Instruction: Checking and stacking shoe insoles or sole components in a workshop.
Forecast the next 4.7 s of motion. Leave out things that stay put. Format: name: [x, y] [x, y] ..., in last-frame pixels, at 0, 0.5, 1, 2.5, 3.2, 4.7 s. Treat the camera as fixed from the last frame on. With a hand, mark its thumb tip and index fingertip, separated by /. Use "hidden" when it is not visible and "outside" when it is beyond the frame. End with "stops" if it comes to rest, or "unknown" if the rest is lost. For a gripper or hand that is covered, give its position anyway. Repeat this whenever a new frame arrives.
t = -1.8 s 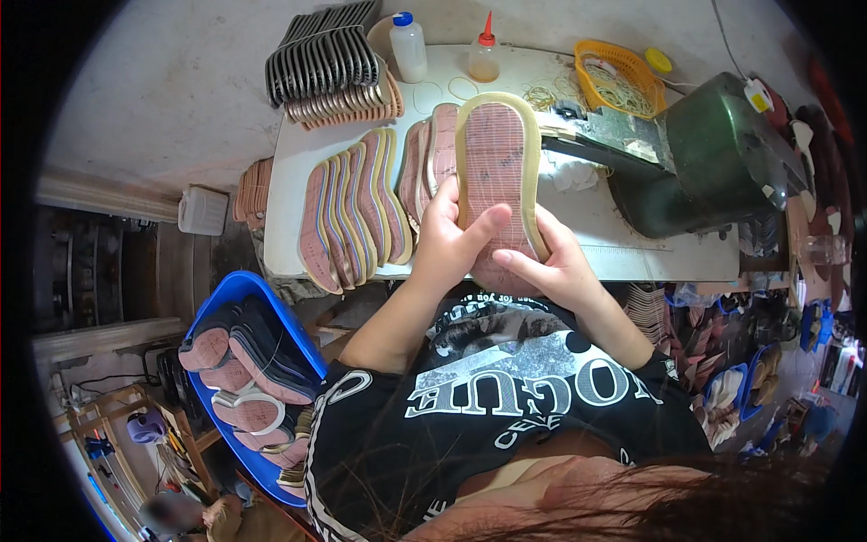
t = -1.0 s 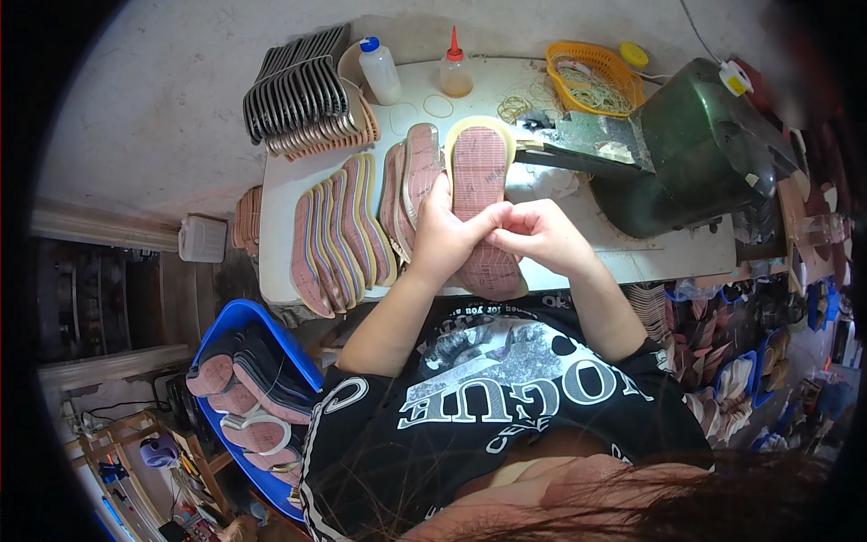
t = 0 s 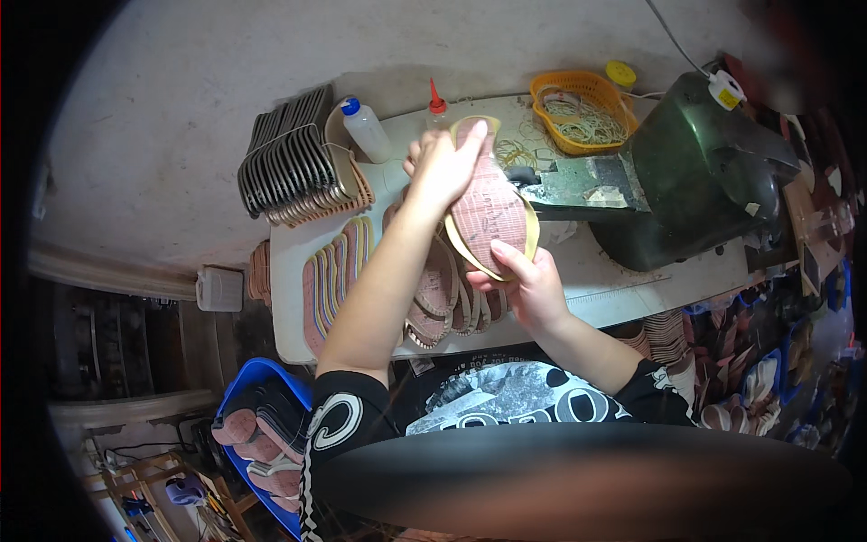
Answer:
pink insole with yellow edging: [485, 203] [471, 192] [450, 193] [488, 244] [489, 201] [429, 254]
left hand: [487, 131]/[450, 140] [486, 196]/[479, 173] [478, 189]/[466, 181] [482, 207]/[454, 223] [472, 148]/[445, 170] [471, 206]/[448, 222]
right hand: [502, 245]/[482, 242] [498, 212]/[472, 214] [500, 207]/[472, 209] [503, 218]/[497, 232] [499, 248]/[479, 259] [498, 193]/[477, 205]

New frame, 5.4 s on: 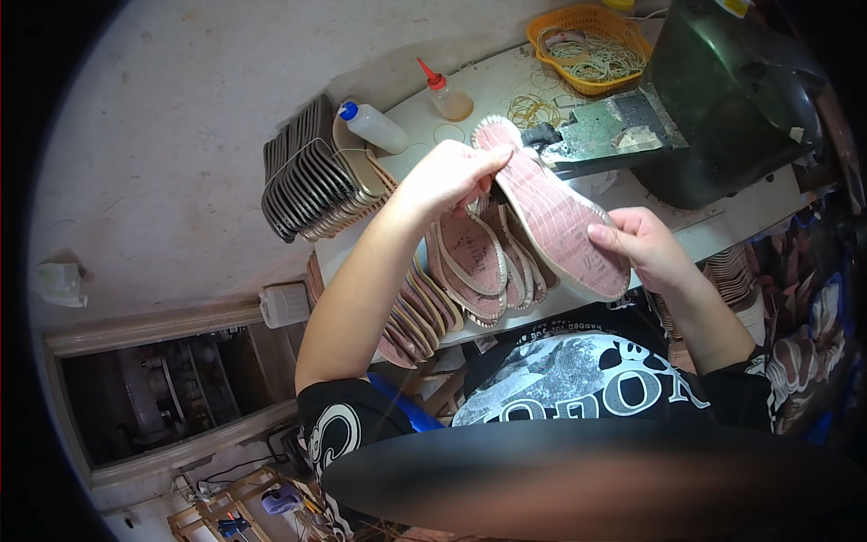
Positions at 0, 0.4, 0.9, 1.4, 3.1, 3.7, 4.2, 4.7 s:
pink insole with yellow edging: [553, 214] [509, 182] [456, 222] [455, 245] [424, 214] stops
pink insole with yellow edging: [389, 346] [389, 346] [389, 346] [389, 346] [518, 248] [492, 252] [506, 189] [515, 172]
left hand: [512, 152]/[487, 189] [475, 124]/[483, 147] [446, 274]/[413, 231] [434, 292]/[426, 271] [531, 249]/[516, 230] [479, 209]/[470, 198] [492, 138]/[480, 142] [504, 116]/[482, 130]
right hand: [592, 233]/[588, 248] [529, 179]/[507, 190] [493, 253]/[475, 259] [478, 271]/[464, 266] [540, 274]/[542, 273] [566, 283]/[562, 280] [538, 229]/[523, 219] [535, 238]/[523, 238]

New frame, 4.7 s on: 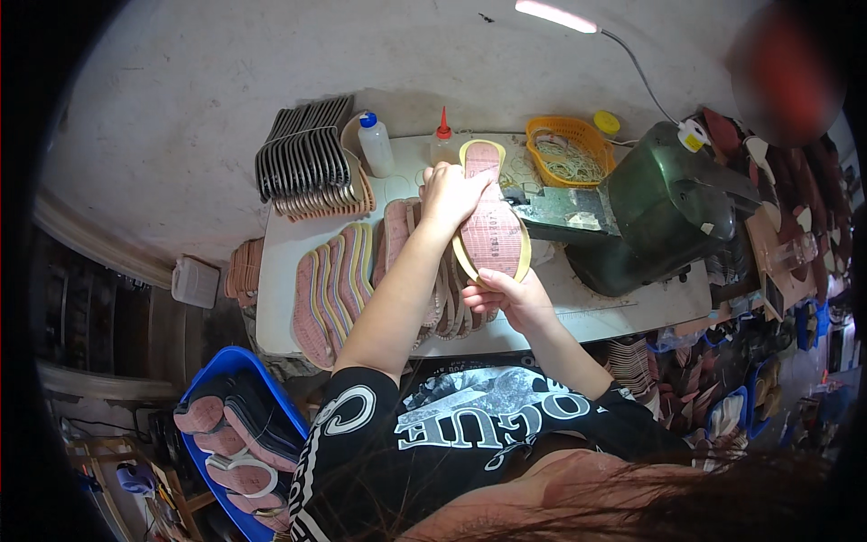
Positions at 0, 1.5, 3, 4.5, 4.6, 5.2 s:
pink insole with yellow edging: [489, 217] [438, 251] [486, 220] [446, 254] [459, 267] [490, 254]
left hand: [491, 178]/[466, 184] [457, 250]/[453, 236] [491, 186]/[491, 190] [478, 217]/[456, 231] [482, 214]/[463, 235] [489, 222]/[475, 235]
right hand: [486, 273]/[473, 274] [499, 274]/[502, 269] [486, 270]/[469, 272] [501, 216]/[481, 224] [487, 237]/[473, 243] [500, 236]/[488, 247]

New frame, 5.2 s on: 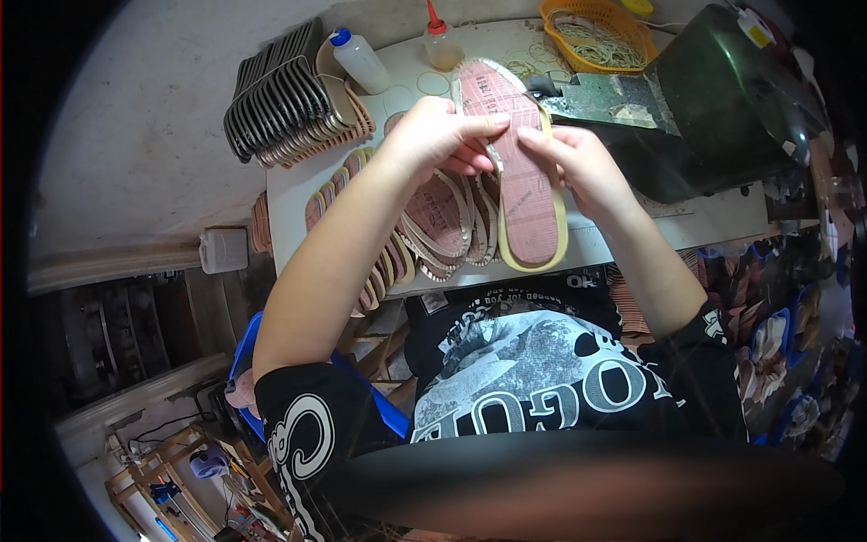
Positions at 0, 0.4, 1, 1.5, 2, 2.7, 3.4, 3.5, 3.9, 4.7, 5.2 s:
pink insole with yellow edging: [516, 163] [517, 144] [503, 107] [473, 115] [453, 186] [528, 146] [428, 179] [437, 205] stops
pink insole with yellow edging: [325, 264] [325, 264] [325, 264] [325, 264] [325, 264] [325, 264] [326, 258] [329, 254] [446, 194] [507, 170] [480, 165]
left hand: [510, 123]/[494, 141] [498, 90]/[477, 118] [501, 103]/[514, 79] [490, 110]/[465, 104] [506, 115]/[486, 142] [509, 70]/[471, 104] [332, 252]/[309, 256] [334, 246]/[296, 249] [434, 185]/[436, 153] [519, 176]/[502, 144] [470, 148]/[464, 128]
right hand: [526, 139]/[513, 153] [528, 219]/[514, 222] [508, 129]/[485, 137] [519, 113]/[488, 133] [520, 110]/[499, 134] [565, 152]/[543, 171] [476, 237]/[495, 218] [486, 251]/[500, 235] [560, 166]/[471, 214] [500, 230]/[493, 225] [517, 184]/[512, 198]

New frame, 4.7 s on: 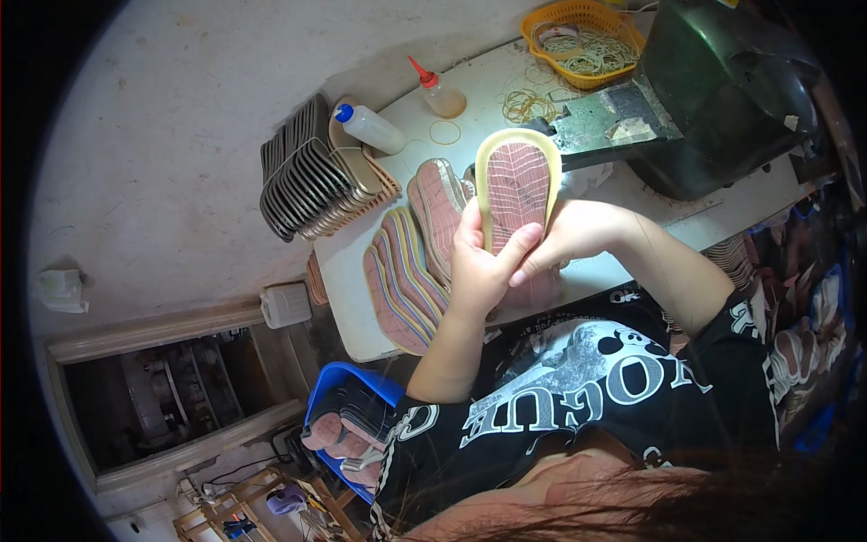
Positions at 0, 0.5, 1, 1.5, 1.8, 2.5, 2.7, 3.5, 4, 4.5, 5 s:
pink insole with yellow edging: [522, 217] [494, 221] [488, 214] [472, 217] [484, 190] [509, 167] [505, 171] [468, 172] [469, 206] [537, 220] [524, 191]
left hand: [532, 223]/[513, 193] [481, 208]/[474, 186] [499, 212]/[478, 193] [462, 185]/[446, 172] [466, 148]/[460, 139] [483, 111]/[482, 129] [473, 90]/[433, 92] [496, 160]/[475, 162] [501, 157]/[478, 186] [513, 175]/[516, 214] [495, 150]/[488, 187]
right hand: [521, 280]/[520, 269] [529, 234]/[530, 245] [516, 249]/[528, 254] [555, 279]/[557, 268] [529, 274]/[515, 258] [538, 234]/[524, 246] [530, 215]/[513, 228] [529, 157]/[503, 179] [523, 155]/[506, 175] [539, 174]/[534, 188] [546, 269]/[540, 274]

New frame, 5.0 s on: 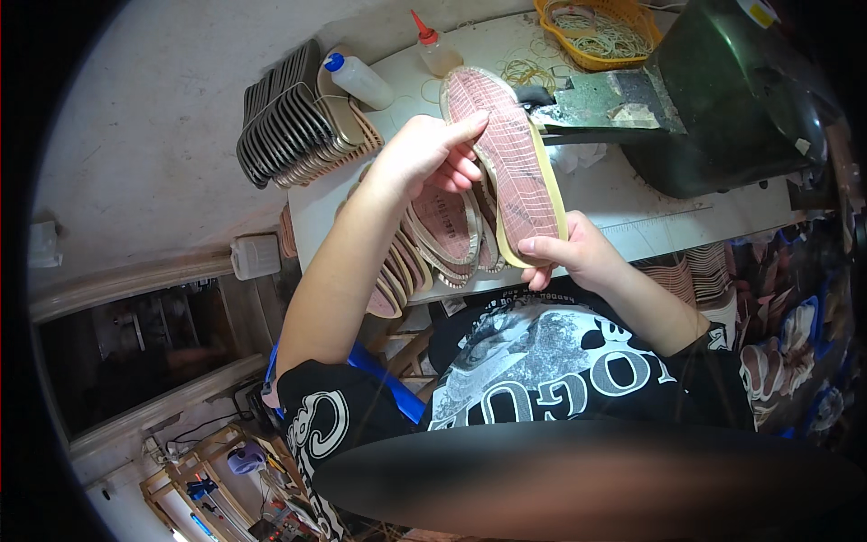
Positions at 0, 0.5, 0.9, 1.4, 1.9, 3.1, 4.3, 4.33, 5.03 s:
pink insole with yellow edging: [511, 163] [494, 115] [488, 121] [453, 131] [433, 181] [465, 156] [438, 253] [431, 229] [428, 214]
pink insole with yellow edging: [378, 299] [378, 299] [378, 299] [378, 299] [378, 299] [378, 299] [378, 299] [378, 299] [385, 242]
left hand: [486, 117]/[473, 154] [488, 74]/[472, 32] [494, 115]/[474, 95] [478, 125]/[460, 121] [478, 126]/[460, 141] [448, 78]/[462, 82] [361, 248]/[322, 228] [357, 244]/[320, 229] [410, 265]/[357, 210]
right hand: [524, 245]/[517, 250] [507, 161]/[492, 170] [508, 138]/[485, 153] [511, 125]/[483, 143] [507, 115]/[490, 131] [483, 191]/[467, 189] [490, 256]/[471, 278] [478, 242]/[463, 247] [461, 304]/[440, 254]

